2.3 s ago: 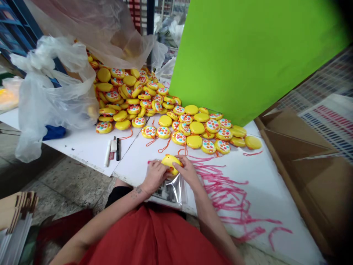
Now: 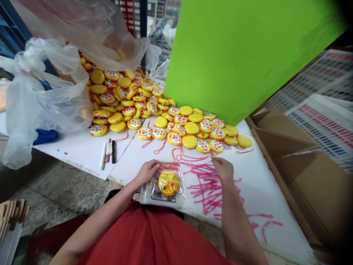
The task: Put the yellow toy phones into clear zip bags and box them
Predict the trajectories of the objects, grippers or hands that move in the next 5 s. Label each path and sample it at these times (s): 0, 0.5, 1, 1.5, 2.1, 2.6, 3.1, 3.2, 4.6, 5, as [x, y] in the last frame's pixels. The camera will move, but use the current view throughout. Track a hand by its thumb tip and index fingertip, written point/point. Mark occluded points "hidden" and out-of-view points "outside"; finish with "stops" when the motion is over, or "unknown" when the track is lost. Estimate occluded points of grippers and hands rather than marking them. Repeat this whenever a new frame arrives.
yellow toy phone: [168, 183] [168, 183] [170, 182] [169, 181] [269, 141] hidden hidden hidden hidden hidden
clear zip bag: [168, 181] [167, 181] [169, 179] [168, 180] [270, 142] hidden hidden hidden hidden hidden
yellow toy phone: [159, 133] [159, 133] [159, 133] [159, 133] [159, 133] [161, 137] [177, 147] [181, 152] [168, 176] [162, 195]
yellow toy phone: [145, 133] [145, 133] [145, 133] [145, 133] [145, 133] [145, 139] [164, 145] stops
left hand: [161, 166]/[163, 165] [161, 165]/[161, 169] [161, 166]/[164, 164] [160, 166]/[158, 172] [161, 165]/[161, 172] [160, 166]/[161, 173] [167, 175]/[166, 171] [168, 174]/[166, 171] [169, 174]/[167, 174] [173, 174]/[169, 175]
right hand: [215, 161]/[212, 159] [192, 161]/[190, 161] [185, 168]/[183, 165] [183, 165]/[183, 160] [181, 141]/[182, 134] [145, 148]/[144, 134] [174, 153]/[175, 146] [180, 156]/[182, 149] [178, 162]/[175, 162] [176, 167]/[173, 159]

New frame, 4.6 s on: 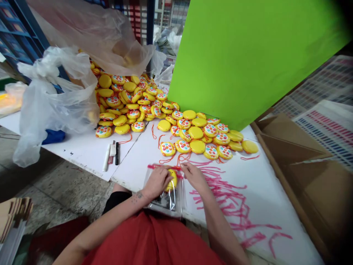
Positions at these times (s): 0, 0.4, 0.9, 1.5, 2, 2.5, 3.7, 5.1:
yellow toy phone: [170, 180] [164, 199] [166, 192] [168, 193] [170, 193] [171, 187] [171, 187] [292, 154]
clear zip bag: [165, 189] [164, 190] [166, 187] [167, 187] [170, 188] [170, 184] [170, 185] [289, 153]
left hand: [172, 178]/[170, 177] [175, 178]/[172, 179] [160, 169]/[159, 170] [163, 172]/[162, 172] [167, 175]/[173, 174] [165, 169]/[165, 169] [166, 170]/[164, 173] [165, 169]/[164, 176]
right hand: [181, 166]/[178, 165] [179, 171]/[176, 163] [167, 170]/[161, 166] [171, 168]/[168, 162] [171, 166]/[166, 158] [219, 168]/[218, 166] [187, 170]/[186, 172] [238, 159]/[243, 152]

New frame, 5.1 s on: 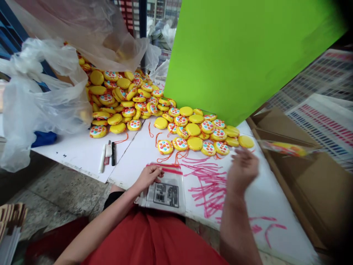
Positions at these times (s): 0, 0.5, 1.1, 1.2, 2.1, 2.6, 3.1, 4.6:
yellow toy phone: [165, 146] [162, 149] [191, 167] [193, 171] [187, 175] [180, 170] [181, 166] [167, 188]
left hand: [163, 168]/[162, 175] [163, 169]/[163, 176] [169, 177]/[168, 173] [170, 177]/[169, 173] [173, 180]/[170, 177] [173, 182]/[169, 177] [173, 184]/[173, 182] [161, 169]/[160, 164]
right hand: [236, 156]/[241, 149] [159, 155]/[158, 143] [195, 159]/[193, 157] [197, 161]/[194, 160] [190, 164]/[185, 164] [185, 160]/[181, 158] [187, 159]/[184, 156] [184, 166]/[183, 158]

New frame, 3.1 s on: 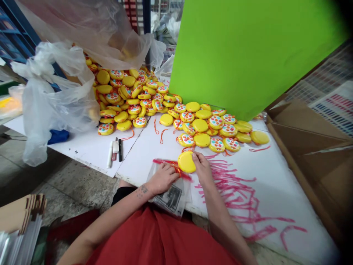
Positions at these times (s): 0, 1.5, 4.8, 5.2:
yellow toy phone: [187, 162] [172, 183] [168, 182] [172, 178]
clear zip bag: [170, 188] [172, 181] [167, 181] [172, 178]
left hand: [178, 180]/[178, 178] [166, 164]/[165, 160] [161, 163]/[164, 168] [161, 160]/[162, 166]
right hand: [193, 154]/[190, 152] [189, 162]/[189, 153] unknown

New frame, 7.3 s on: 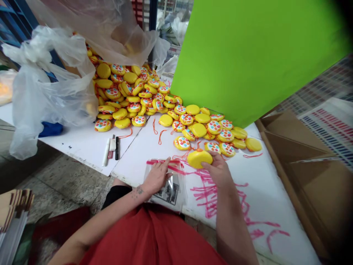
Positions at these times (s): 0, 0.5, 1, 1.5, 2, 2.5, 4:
yellow toy phone: [199, 159] [170, 172] [172, 173] [171, 186] [174, 188] [175, 186] [173, 183]
clear zip bag: [167, 183] [167, 187] [168, 185] [171, 181] [172, 183] [174, 183] [171, 180]
left hand: [171, 174]/[170, 159] [170, 173]/[170, 172] [172, 174]/[170, 174] [164, 165]/[160, 155] [170, 169]/[174, 166] [169, 169]/[173, 168] [164, 165]/[165, 167]
right hand: [202, 162]/[206, 153] [174, 164]/[172, 162] [183, 170]/[180, 163] [190, 166]/[189, 159] [178, 168]/[176, 159] [193, 162]/[190, 160] [237, 178]/[235, 173]

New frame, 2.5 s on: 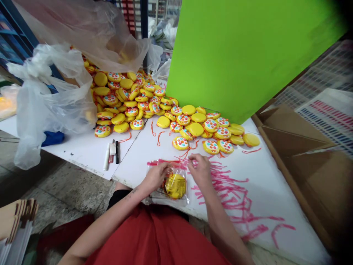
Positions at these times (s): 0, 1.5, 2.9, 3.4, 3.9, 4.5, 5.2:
yellow toy phone: [175, 185] [173, 183] [173, 183] [295, 145] hidden hidden hidden
clear zip bag: [174, 183] [172, 181] [172, 180] [300, 147] hidden hidden hidden
yellow toy phone: [211, 146] [211, 146] [211, 146] [211, 146] [206, 148] [172, 167] [168, 168]
left hand: [169, 170]/[173, 169] [164, 166]/[165, 168] [158, 169]/[160, 172] [166, 170]/[165, 173] [170, 173]/[168, 170] [171, 174]/[164, 159] [165, 169]/[164, 161]
right hand: [192, 162]/[189, 160] [236, 175]/[235, 170] [187, 166]/[185, 169] [264, 156]/[268, 152] [199, 150]/[207, 144] [170, 173]/[176, 160] [168, 174]/[171, 159]

